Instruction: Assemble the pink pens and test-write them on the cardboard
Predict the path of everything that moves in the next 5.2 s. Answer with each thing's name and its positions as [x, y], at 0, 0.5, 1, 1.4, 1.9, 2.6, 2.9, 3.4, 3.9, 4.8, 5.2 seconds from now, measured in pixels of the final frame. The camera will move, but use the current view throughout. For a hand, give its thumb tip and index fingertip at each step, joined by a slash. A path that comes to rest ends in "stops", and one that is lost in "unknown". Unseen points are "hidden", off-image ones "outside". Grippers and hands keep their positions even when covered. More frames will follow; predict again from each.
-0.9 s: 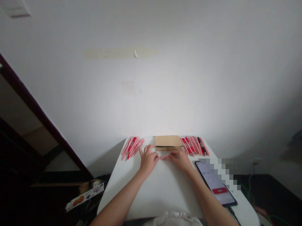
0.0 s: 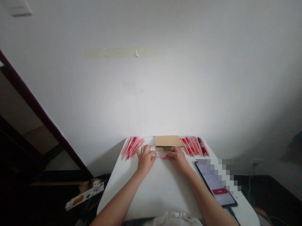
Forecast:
pink pen grip section: [154, 157] [152, 155] [153, 154] [153, 155] [152, 154] [150, 153] [150, 153] [150, 151] [156, 154] [153, 152] [151, 151]
thin white pen refill: hidden hidden hidden hidden hidden [151, 148] [151, 147] [154, 143] [163, 152] [165, 150] [166, 149]
left hand: [156, 157]/[156, 154] [153, 155]/[154, 153] [153, 155]/[153, 153] [153, 154]/[153, 153] [152, 155]/[153, 153] [150, 155]/[149, 154] [150, 154]/[149, 157] [149, 151]/[149, 152] [155, 155]/[155, 155] [152, 152]/[152, 152] [151, 151]/[150, 151]
right hand: [166, 157]/[166, 157] [168, 158]/[163, 159] [167, 157]/[164, 155] [164, 160]/[162, 159] [164, 160]/[161, 158] [168, 158]/[165, 156] [168, 158]/[165, 156] [169, 155]/[166, 154] [169, 153]/[166, 147] [173, 149]/[171, 150] [174, 148]/[172, 149]

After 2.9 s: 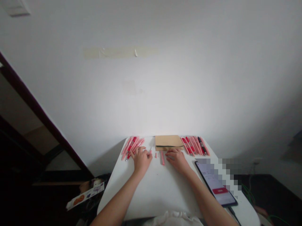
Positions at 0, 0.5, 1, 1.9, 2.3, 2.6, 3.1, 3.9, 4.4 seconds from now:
pink pen grip section: [150, 153] [150, 151] [156, 153] [153, 152] [151, 151] [151, 151] [148, 152] [148, 153] hidden
thin white pen refill: [151, 147] [154, 143] [163, 151] [165, 150] [166, 149] [166, 149] [166, 149] [165, 149] [162, 152]
left hand: [150, 154]/[149, 156] [149, 151]/[149, 152] [155, 155]/[155, 154] [152, 152]/[152, 151] [151, 151]/[150, 151] [150, 151]/[149, 153] [148, 153]/[147, 156] [149, 153]/[148, 154] [153, 154]/[154, 153]
right hand: [168, 158]/[165, 156] [169, 155]/[166, 153] [169, 153]/[166, 147] [173, 149]/[171, 150] [174, 148]/[172, 149] [174, 148]/[172, 149] [173, 148]/[172, 149] [173, 148]/[171, 149] [171, 150]/[169, 151]

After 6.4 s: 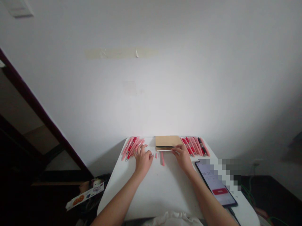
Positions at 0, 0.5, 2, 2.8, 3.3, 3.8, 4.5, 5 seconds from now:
thin white pen refill: [165, 150] [162, 152] [153, 148] stops
left hand: [152, 156]/[151, 157] [152, 154]/[152, 154] [149, 156]/[150, 157] [151, 159]/[151, 159] [152, 156]/[151, 155] [149, 152]/[149, 149] [146, 155]/[148, 151] [146, 155]/[148, 151]
right hand: [173, 150]/[171, 151] [172, 151]/[170, 152] [171, 150]/[170, 149] [172, 150]/[170, 150] [172, 152]/[169, 151] [170, 158]/[167, 158] stops

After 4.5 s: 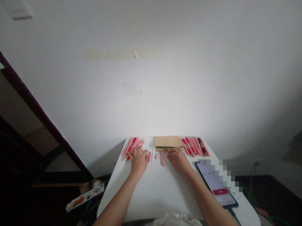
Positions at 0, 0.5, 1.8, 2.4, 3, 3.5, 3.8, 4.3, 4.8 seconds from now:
left hand: [146, 156]/[148, 152] [146, 156]/[147, 152] [155, 158]/[155, 158] [155, 157]/[156, 158] stops

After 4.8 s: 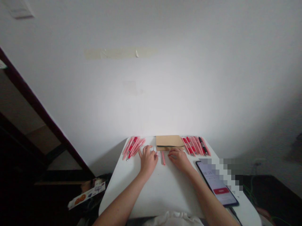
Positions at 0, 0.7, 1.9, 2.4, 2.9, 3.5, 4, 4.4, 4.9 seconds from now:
right hand: [170, 157]/[168, 157] [168, 155]/[166, 154] [162, 157]/[160, 154] [159, 157]/[159, 155] [162, 157]/[158, 157] [164, 154]/[161, 153] [165, 154]/[162, 153] [164, 154]/[162, 155] [163, 156]/[161, 156]

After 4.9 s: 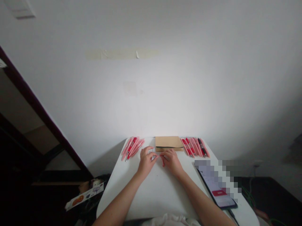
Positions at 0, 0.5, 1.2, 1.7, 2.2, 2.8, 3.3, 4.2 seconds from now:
pink pen barrel with clip: [163, 163] [163, 163] [163, 163] [163, 163] [162, 162] [161, 161] [162, 159] [165, 153]
right hand: [162, 157]/[160, 157] [162, 156]/[159, 157] [163, 155]/[160, 155] [166, 152]/[163, 151] [164, 158]/[159, 156] [164, 158]/[161, 156] [164, 157]/[162, 157] [167, 152]/[166, 152]

